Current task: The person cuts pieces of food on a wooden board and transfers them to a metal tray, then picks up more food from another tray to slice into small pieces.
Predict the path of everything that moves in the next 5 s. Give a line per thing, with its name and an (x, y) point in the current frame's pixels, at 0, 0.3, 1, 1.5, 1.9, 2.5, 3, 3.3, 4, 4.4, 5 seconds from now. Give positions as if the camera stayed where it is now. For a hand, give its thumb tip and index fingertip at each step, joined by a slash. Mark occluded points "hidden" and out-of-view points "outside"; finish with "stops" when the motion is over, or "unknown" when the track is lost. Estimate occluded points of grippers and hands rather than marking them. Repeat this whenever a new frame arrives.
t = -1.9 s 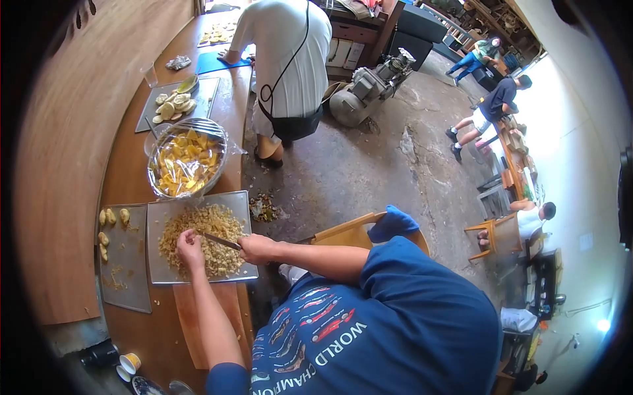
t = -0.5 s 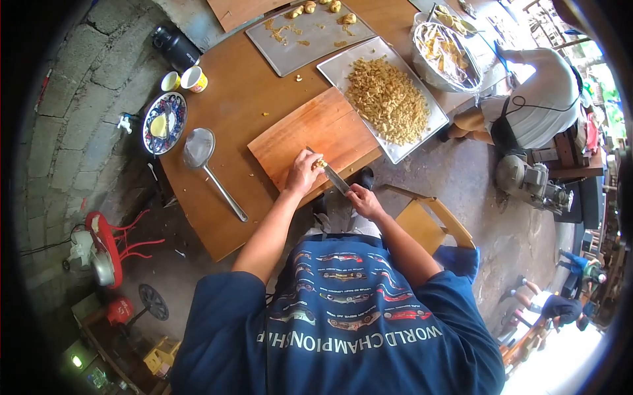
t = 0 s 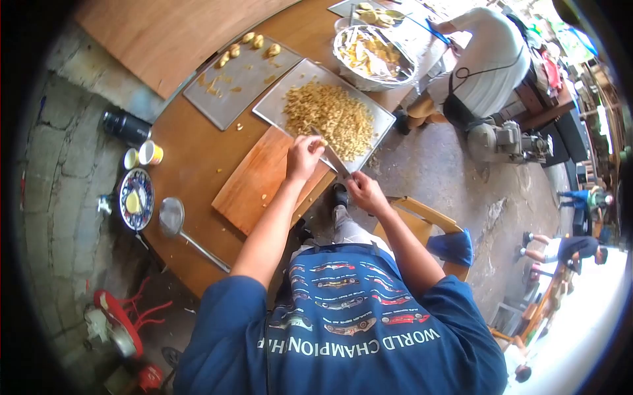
kitchen knife with black handle: (337, 164) (364, 146) (370, 172) (350, 180) (358, 180) (393, 198) (395, 197) (374, 191) (293, 164) (295, 165) (295, 170)
handful of chopped ginger: (320, 143) (339, 115) hidden hidden hidden hidden hidden hidden hidden hidden hidden
left hand: (321, 148)/(319, 137) (341, 116)/(340, 109) (273, 147)/(273, 142) (266, 198)/(264, 195) (270, 187)/(268, 186) (334, 146)/(336, 144) (337, 158)/(339, 155) (283, 175)/(286, 164) (240, 281)/(236, 276) (251, 265)/(247, 260) (274, 214)/(254, 199)
right hand: (350, 180)/(352, 181) (375, 158)/(377, 162) (379, 189)/(377, 188) (360, 195)/(359, 196) (367, 198)/(365, 198) (396, 217)/(394, 216) (402, 219)/(401, 214) (386, 216)/(384, 208) (312, 191)/(302, 182) (315, 194)/(301, 181) (344, 185)/(339, 167)

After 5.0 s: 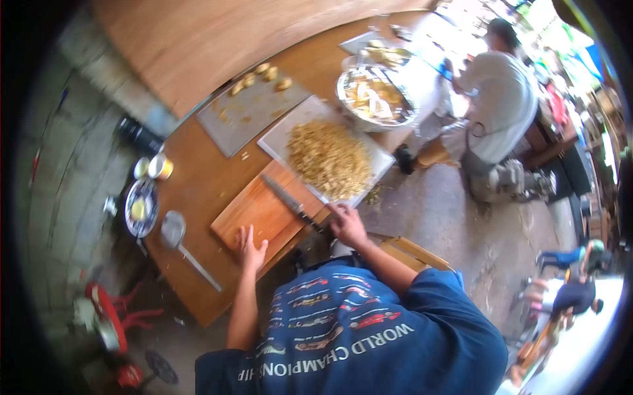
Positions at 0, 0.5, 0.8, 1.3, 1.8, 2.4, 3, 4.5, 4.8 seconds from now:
kitchen knife with black handle: (292, 203) (292, 203) (292, 203) (292, 203) (292, 203) (292, 203) (292, 203) (275, 229) (278, 231)
knob of peeled ginger: (283, 84) (283, 84) (283, 84) (279, 86) (280, 91) (282, 91) (282, 161) (265, 232) (267, 232)
left hand: (266, 243)/(249, 226) (261, 208)/(243, 199) (255, 202)/(238, 199) (253, 195)/(238, 194) (253, 195)/(238, 195) (253, 197)/(237, 196) (253, 202)/(238, 200) (266, 238)/(257, 229) (265, 238)/(259, 229)
right hand: (334, 223)/(330, 205) (349, 204)/(344, 187) (315, 163)/(305, 148) (282, 85)/(281, 78) (278, 90)/(285, 82) (285, 88)/(287, 80) (281, 161)/(287, 153) (295, 240)/(296, 234) (304, 243)/(302, 234)

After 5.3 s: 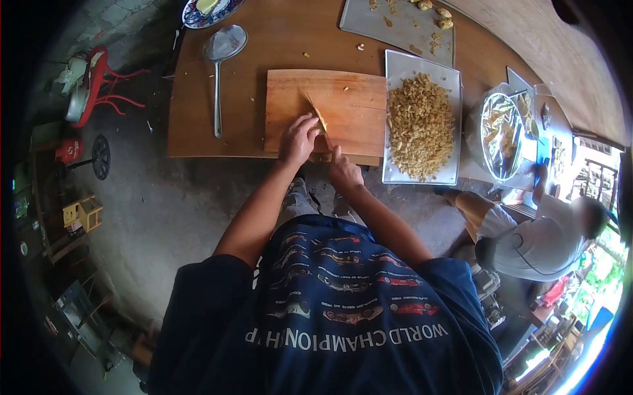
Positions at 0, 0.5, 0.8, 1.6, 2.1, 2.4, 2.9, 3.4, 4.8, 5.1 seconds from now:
kitchen knife with black handle: (324, 131) (331, 122) (331, 140) (325, 138) (324, 133) (326, 138) (327, 129) (358, 105) stops
right hand: (335, 163)/(338, 153) (339, 153)/(344, 148) (341, 170)/(348, 166) (337, 173)/(341, 164) (334, 166)/(338, 157) (335, 177)/(340, 164) (332, 158)/(339, 152) (392, 170)/(399, 161) (340, 235)/(335, 235) (338, 234)/(333, 233)

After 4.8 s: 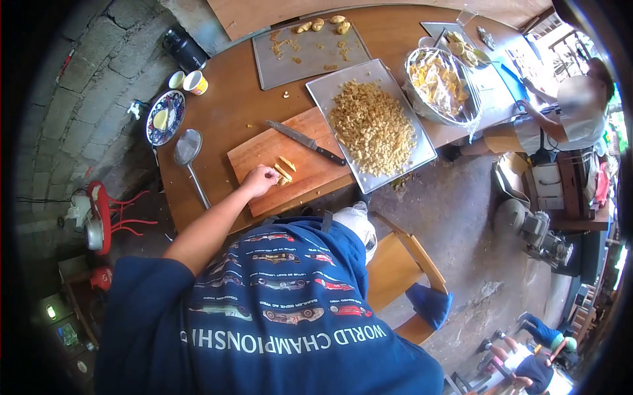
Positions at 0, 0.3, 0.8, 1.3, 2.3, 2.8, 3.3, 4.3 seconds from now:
kitchen knife with black handle: (307, 142) (307, 142) (307, 142) (307, 142) (307, 142) (307, 142) (303, 140) (296, 182)
right hand: (359, 260)/(355, 261) (357, 259)/(353, 261) (355, 258)/(351, 259) (354, 258)/(350, 259) (355, 262)/(351, 262) (389, 272)/(387, 275) (318, 156)/(314, 143) (308, 201)/(316, 198)

